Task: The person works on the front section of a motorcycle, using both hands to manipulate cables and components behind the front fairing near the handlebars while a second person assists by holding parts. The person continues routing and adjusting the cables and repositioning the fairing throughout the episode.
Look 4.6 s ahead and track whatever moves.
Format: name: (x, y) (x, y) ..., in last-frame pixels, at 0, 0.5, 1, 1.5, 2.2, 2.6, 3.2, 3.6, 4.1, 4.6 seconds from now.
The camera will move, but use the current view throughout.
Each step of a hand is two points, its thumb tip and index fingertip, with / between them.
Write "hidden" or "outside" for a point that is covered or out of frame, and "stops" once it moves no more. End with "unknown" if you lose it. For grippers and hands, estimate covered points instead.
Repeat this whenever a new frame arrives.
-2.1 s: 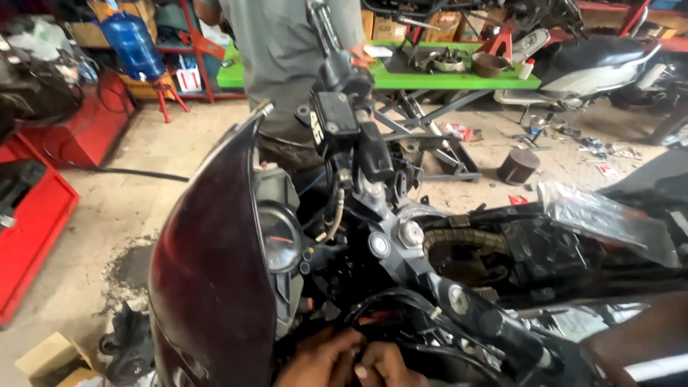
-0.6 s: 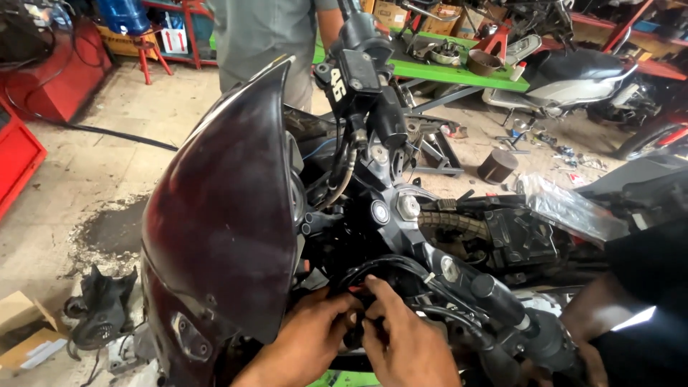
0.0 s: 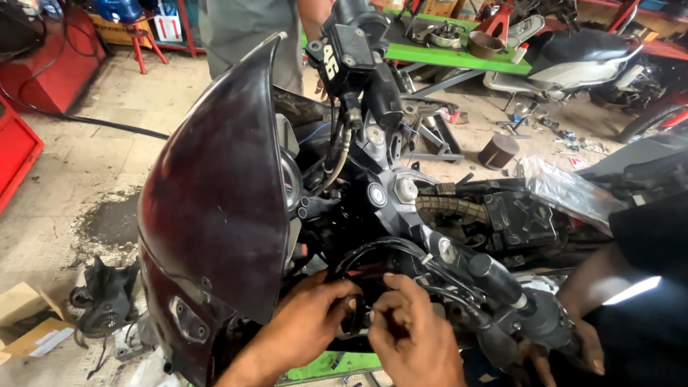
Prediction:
left hand: (350, 302)/(359, 293) (353, 305)/(359, 296) (349, 305)/(358, 299) (350, 306)/(358, 299) (348, 299)/(357, 289) (345, 304)/(355, 293) (345, 301)/(354, 293) (347, 308)/(356, 295) (348, 297)/(356, 286) (348, 270)/(345, 245)
right hand: (373, 322)/(388, 269) (365, 316)/(376, 262) (366, 324)/(383, 279) (366, 318)/(375, 271) (363, 315)/(380, 275) (370, 314)/(374, 304) (365, 313)/(379, 274) (370, 316)/(375, 292) (363, 345)/(367, 326) (418, 343)/(412, 350)

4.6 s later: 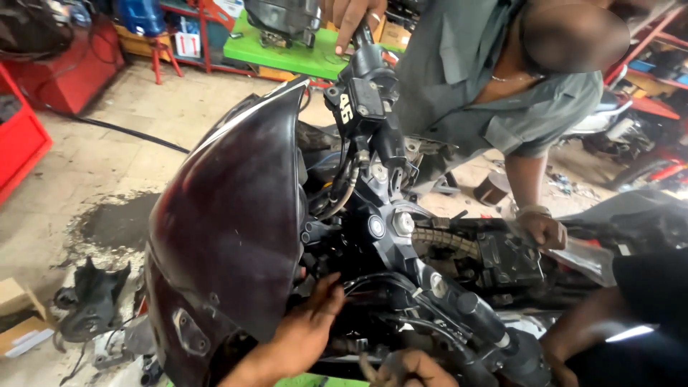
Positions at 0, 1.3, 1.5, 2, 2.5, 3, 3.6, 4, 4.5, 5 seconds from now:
black cable bundle: (350, 328) (331, 316) (334, 316) (330, 316) (333, 314) (324, 313) (332, 301) (345, 326) (326, 314) (325, 313)
left hand: (339, 299)/(337, 274) (324, 288)/(334, 291) (324, 298)/(334, 298) (320, 310)/(330, 289) (328, 295)/(337, 298) (318, 299)/(325, 298) (328, 298)/(338, 310) (321, 316)/(326, 309) (318, 293)/(329, 308) (317, 296)/(330, 293)
right hand: (398, 377)/(392, 383) (347, 319)/(344, 305) (348, 319)/(347, 303) (336, 321)/(346, 317) (340, 311)/(346, 312) (328, 319)/(324, 296) (314, 285)/(316, 272) (355, 312)/(360, 298) (342, 335)/(334, 308) (332, 344)/(335, 307)

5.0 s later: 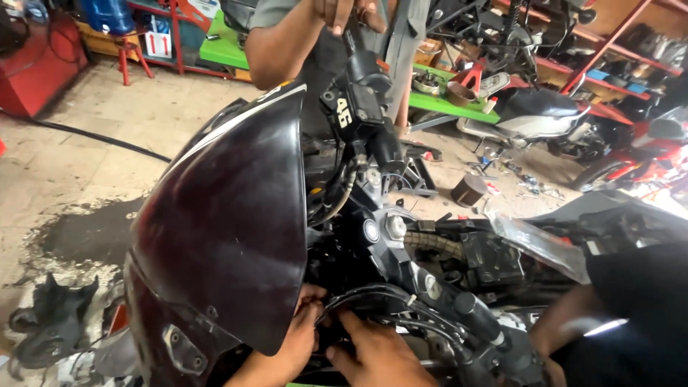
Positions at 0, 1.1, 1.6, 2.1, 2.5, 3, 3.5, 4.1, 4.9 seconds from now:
black cable bundle: (325, 320) (317, 306) (316, 304) (329, 331) (329, 329) (324, 328) (316, 319) (310, 313) (333, 324)
left hand: (316, 303)/(328, 299) (326, 314)/(316, 305) (331, 319)/(318, 318) (322, 318)/(323, 305) (315, 315)/(328, 307) (312, 311)/(320, 312) (308, 309)/(315, 322) (318, 312)/(326, 309) (327, 311)/(328, 312)
right hand: (335, 351)/(335, 313) (323, 286)/(310, 261) (318, 290)/(327, 284) (347, 357)/(345, 326) (346, 352)/(335, 321) (348, 358)/(342, 334) (318, 287)/(323, 274) (293, 296)/(284, 277) (339, 324)/(340, 334)

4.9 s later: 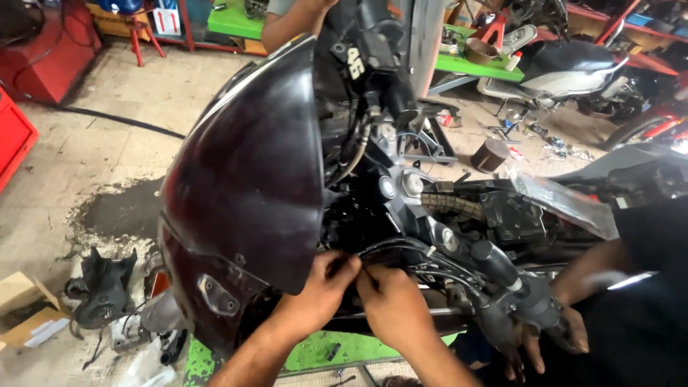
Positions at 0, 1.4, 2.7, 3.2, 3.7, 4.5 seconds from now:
black cable bundle: (356, 271) (336, 275) (352, 293) (348, 292) (345, 292) (342, 281)
dark maroon front fairing: (247, 181) (251, 195) stops
left hand: (350, 259)/(351, 261) (336, 298)/(333, 273) (340, 299)/(340, 291) (343, 295)/(340, 287) (338, 287)/(331, 279) (330, 287)/(323, 266)
right hand: (362, 269)/(363, 279) (341, 264)/(349, 254) (369, 318)/(368, 278) (361, 313)/(360, 273) (347, 319)/(351, 294) (351, 281)/(361, 248)

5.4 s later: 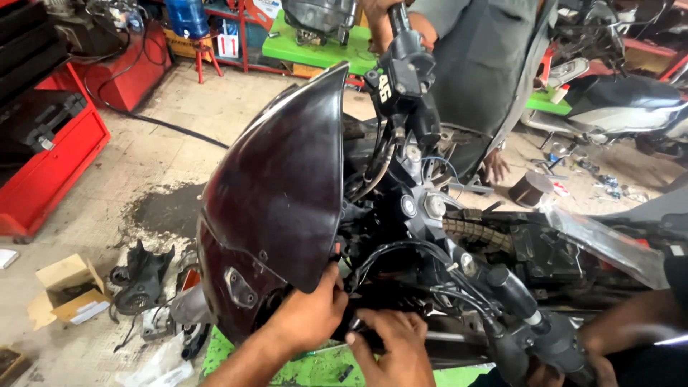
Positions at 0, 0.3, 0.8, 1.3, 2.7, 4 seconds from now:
black cable bundle: (350, 307) (345, 314) (350, 304) (349, 299) stops
left hand: (340, 294)/(337, 279) (337, 294)/(337, 281) (334, 294)/(341, 277) (330, 288)/(334, 282) (328, 305)/(339, 270) (327, 305)/(347, 273)
right hand: (353, 336)/(365, 304) (338, 341)/(343, 321) (354, 317)/(363, 296) (349, 310)/(344, 309) (352, 302)/(345, 286) (352, 308)/(361, 318)

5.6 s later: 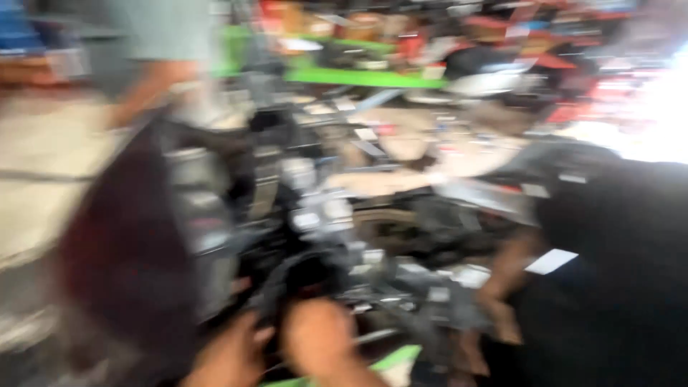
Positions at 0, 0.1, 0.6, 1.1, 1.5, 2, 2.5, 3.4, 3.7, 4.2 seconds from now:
black cable bundle: (271, 322) (221, 314) (267, 282) (259, 311) (242, 328) (243, 328) (247, 331) (253, 327) (255, 328) (251, 332)
left hand: (258, 338)/(256, 317) (296, 306)/(291, 292) (323, 309)/(325, 310) unknown
right hand: (322, 320)/(325, 317) (343, 330)/(345, 326) (345, 318)/(344, 309) (321, 288)/(312, 274) (247, 322)/(237, 314) (250, 320)/(240, 304) (261, 312)/(249, 298) (251, 311)/(246, 295) (260, 338)/(240, 296) (258, 349)/(239, 300)

